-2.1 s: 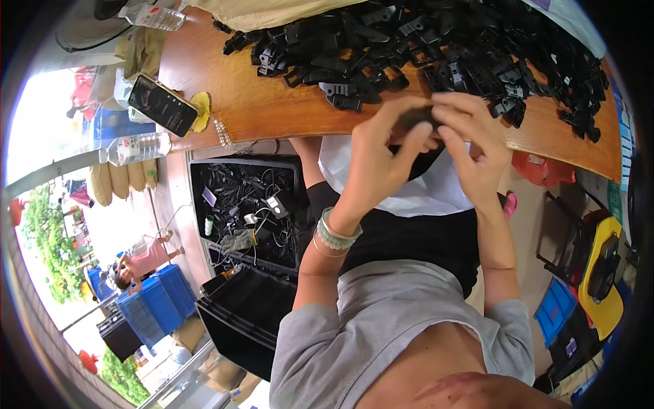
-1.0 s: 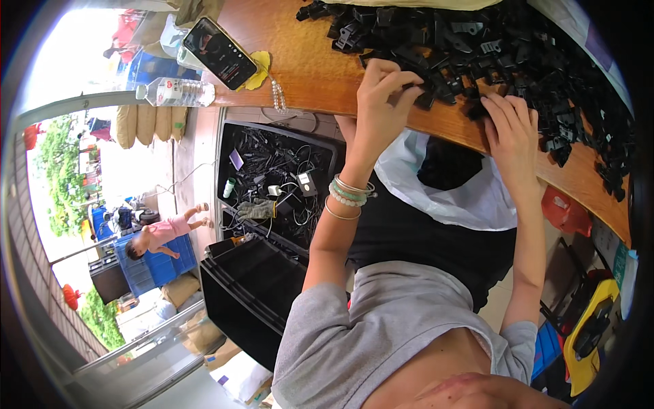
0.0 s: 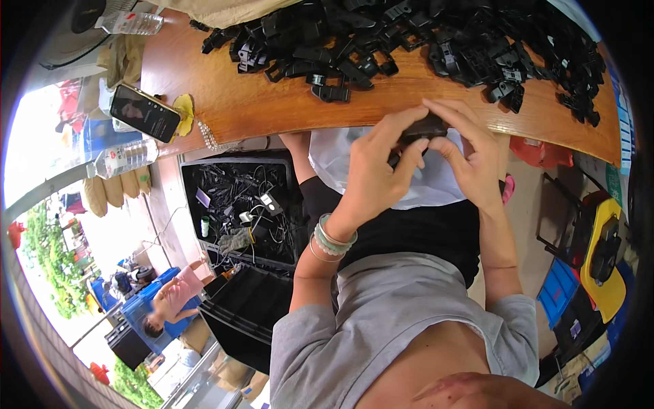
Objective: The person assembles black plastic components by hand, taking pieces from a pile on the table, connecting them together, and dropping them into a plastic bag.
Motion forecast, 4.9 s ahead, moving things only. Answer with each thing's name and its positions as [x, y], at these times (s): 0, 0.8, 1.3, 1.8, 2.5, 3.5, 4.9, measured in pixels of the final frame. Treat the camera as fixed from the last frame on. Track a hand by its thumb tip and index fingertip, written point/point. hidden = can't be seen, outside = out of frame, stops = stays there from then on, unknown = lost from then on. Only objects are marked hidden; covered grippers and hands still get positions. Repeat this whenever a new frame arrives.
black plastic buckle frame: [331, 93] [329, 93] [345, 109] [408, 113] [409, 138] hidden hidden
black plastic clip insert: hidden hidden hidden [430, 88] [430, 127] hidden hidden
black plastic buckle frame: hidden hidden hidden [322, 80] [322, 80] [378, 107] hidden
black plastic buckle frame: hidden hidden hidden [353, 75] [353, 75] [353, 75] [366, 84]
left hand: [418, 136]/[420, 108] [337, 103]/[339, 87] [368, 109]/[352, 101] [430, 120]/[421, 98] [422, 137]/[420, 114] [381, 116]/[363, 96] [375, 85]/[355, 65]
right hand: [432, 135]/[428, 104] [460, 69]/[463, 53] [443, 58]/[433, 33] [453, 84]/[441, 61] [435, 131]/[429, 106] [432, 97]/[445, 82] [447, 63]/[447, 43]

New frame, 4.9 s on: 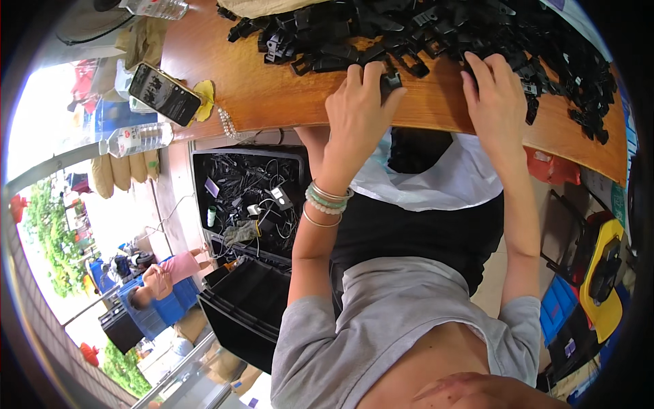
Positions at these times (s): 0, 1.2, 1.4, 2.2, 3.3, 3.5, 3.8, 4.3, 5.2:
black plastic buckle frame: [389, 86] [435, 123] [435, 124] hidden hidden hidden hidden hidden hidden
black plastic buckle frame: hidden [388, 72] [388, 72] [385, 74] [408, 112] [409, 111] [407, 119] [415, 124] [419, 125]
black plastic clip insert: hidden hidden hidden hidden [441, 102] [449, 103] [439, 119] [465, 115] [474, 111]
left hand: [397, 88]/[380, 66] [455, 134]/[455, 117] [454, 132]/[452, 114] [380, 80]/[385, 66] [432, 114]/[419, 86] [430, 120]/[420, 93] [424, 126]/[419, 99] [429, 135]/[425, 120] [429, 129]/[427, 115]
right hand: [467, 73]/[468, 53] [462, 130]/[462, 117] [467, 133]/[464, 120] [475, 64]/[466, 42] [447, 108]/[438, 87] [449, 117]/[444, 90] [446, 142]/[446, 104] [444, 129]/[437, 94] [467, 100]/[457, 74]

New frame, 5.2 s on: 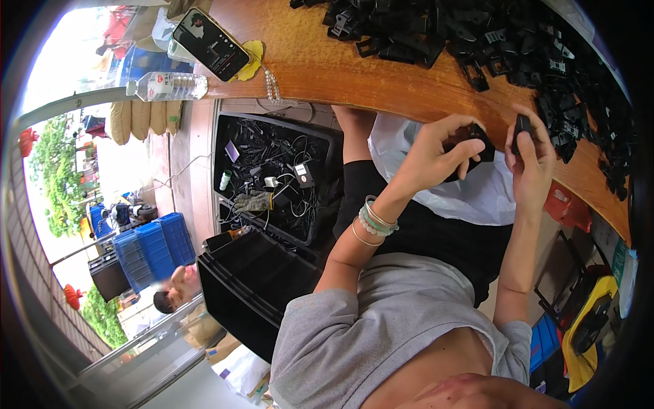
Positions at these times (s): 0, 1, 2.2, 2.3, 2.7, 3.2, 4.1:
black plastic clip insert: [521, 136] [485, 129] hidden hidden hidden hidden hidden
black plastic buckle frame: [475, 77] [475, 77] [469, 96] [469, 107] [482, 133] [484, 136] hidden
black plastic clip insert: hidden [535, 127] [519, 128] [515, 136] [528, 129] [502, 139] hidden
black plastic clip insert: hidden hidden hidden hidden hidden [539, 104] [525, 108]
left hand: [478, 141]/[478, 128] [473, 133]/[470, 116] [473, 102]/[466, 86] [475, 115]/[467, 93] [488, 141]/[483, 116] [490, 151]/[492, 131] [481, 57]/[473, 40]
right hand: [519, 124]/[513, 98] [492, 142]/[494, 124] [514, 133]/[523, 112] [510, 135]/[518, 112] [529, 143]/[531, 124] [502, 147]/[504, 125] [521, 112]/[525, 102]

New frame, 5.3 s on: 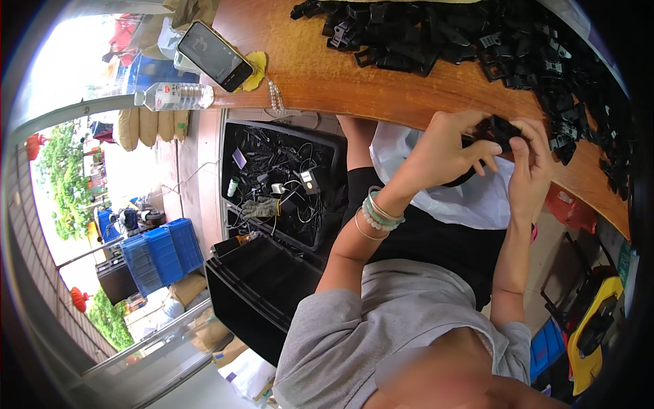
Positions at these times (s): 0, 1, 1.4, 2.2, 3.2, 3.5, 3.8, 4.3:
bunch of black plastic parts: hidden [517, 50] [507, 89] [512, 102] [499, 101] [499, 101] [499, 101] hidden
black plastic buckle frame: hidden hidden hidden hidden [501, 132] [499, 137] [485, 160] hidden
black plastic clip insert: hidden hidden hidden hidden [525, 144] [519, 142] [501, 162] hidden
left hand: [494, 141]/[495, 124] [515, 45]/[521, 31] [499, 80]/[503, 60] [483, 83]/[490, 71] [508, 145]/[510, 121] [506, 149]/[506, 126] [492, 162]/[501, 143] [499, 96]/[490, 78]
right hand: [509, 132]/[510, 121] [521, 62]/[527, 41] [517, 95]/[521, 70] [531, 91]/[522, 67] [531, 152]/[532, 134] [521, 151]/[524, 132] [507, 164]/[515, 143] [523, 73]/[522, 57]

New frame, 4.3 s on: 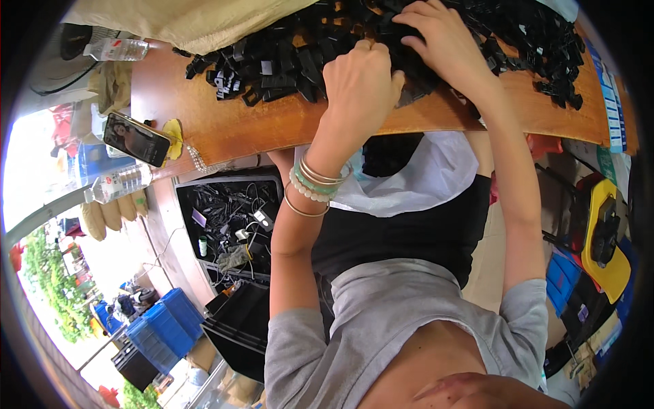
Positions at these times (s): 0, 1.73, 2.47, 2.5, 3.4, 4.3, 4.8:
black plastic buckle frame: hidden [384, 116] [387, 129] [390, 134] hidden hidden hidden
black plastic clip insert: hidden [400, 110] [405, 119] [408, 124] hidden hidden hidden
black plastic buckle frame: hidden hidden [358, 82] [358, 82] [383, 90] [396, 123] [410, 139]
black plastic clip insert: hidden hidden [415, 91] [415, 91] [416, 108] [416, 123] [431, 126]
left hand: [396, 70]/[380, 57] [398, 128]/[381, 94] [397, 137]/[391, 109] [399, 142]/[393, 112] [370, 106]/[366, 93] [405, 133]/[403, 113] [414, 143]/[411, 108]
right hand: [411, 36]/[406, 20] [411, 117]/[409, 94] [409, 137]/[397, 120] [409, 139]/[401, 116] [426, 111]/[425, 93] [421, 134]/[417, 125] [434, 127]/[429, 104]

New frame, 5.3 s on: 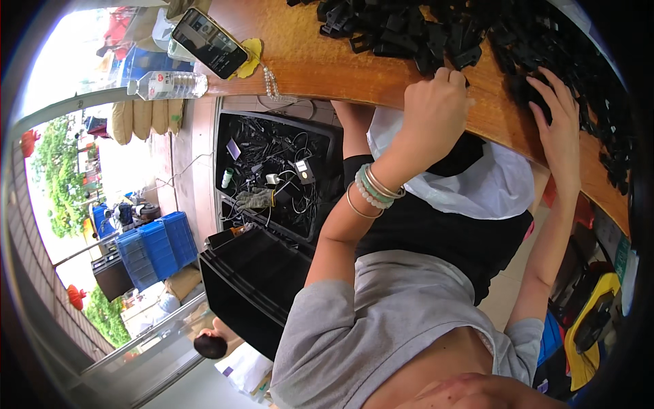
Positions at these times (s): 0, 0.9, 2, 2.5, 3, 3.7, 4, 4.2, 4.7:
black plastic buckle frame: [458, 82] [498, 119] hidden hidden hidden hidden hidden hidden hidden
black plastic clip insert: [535, 97] [511, 126] hidden hidden hidden hidden hidden hidden hidden
black plastic buckle frame: [467, 57] [467, 57] [467, 57] [485, 92] [493, 114] [498, 129] [477, 92] hidden hidden
black plastic clip insert: hidden hidden [521, 95] [517, 104] [507, 116] [511, 128] [489, 98] hidden hidden
black plastic buckle frame: hidden hidden hidden hidden hidden hidden hidden [478, 40] [487, 76]
black plastic clip insert: hidden hidden hidden hidden [518, 79] [518, 79] [518, 79] [513, 75] [534, 88]
left hand: [467, 91]/[458, 87] [498, 131]/[489, 112] [480, 127]/[476, 115] [474, 89]/[476, 79] [484, 117]/[498, 109] [493, 133]/[507, 107] [485, 84]/[489, 85] [483, 47]/[473, 52] [492, 84]/[480, 66]
right hand: [539, 98]/[533, 72] [506, 133]/[513, 105] [510, 138]/[515, 116] [512, 113]/[522, 109] [515, 126]/[518, 112] [504, 131]/[512, 105] [519, 106]/[524, 84] [517, 85]/[514, 67] [537, 102]/[541, 84]

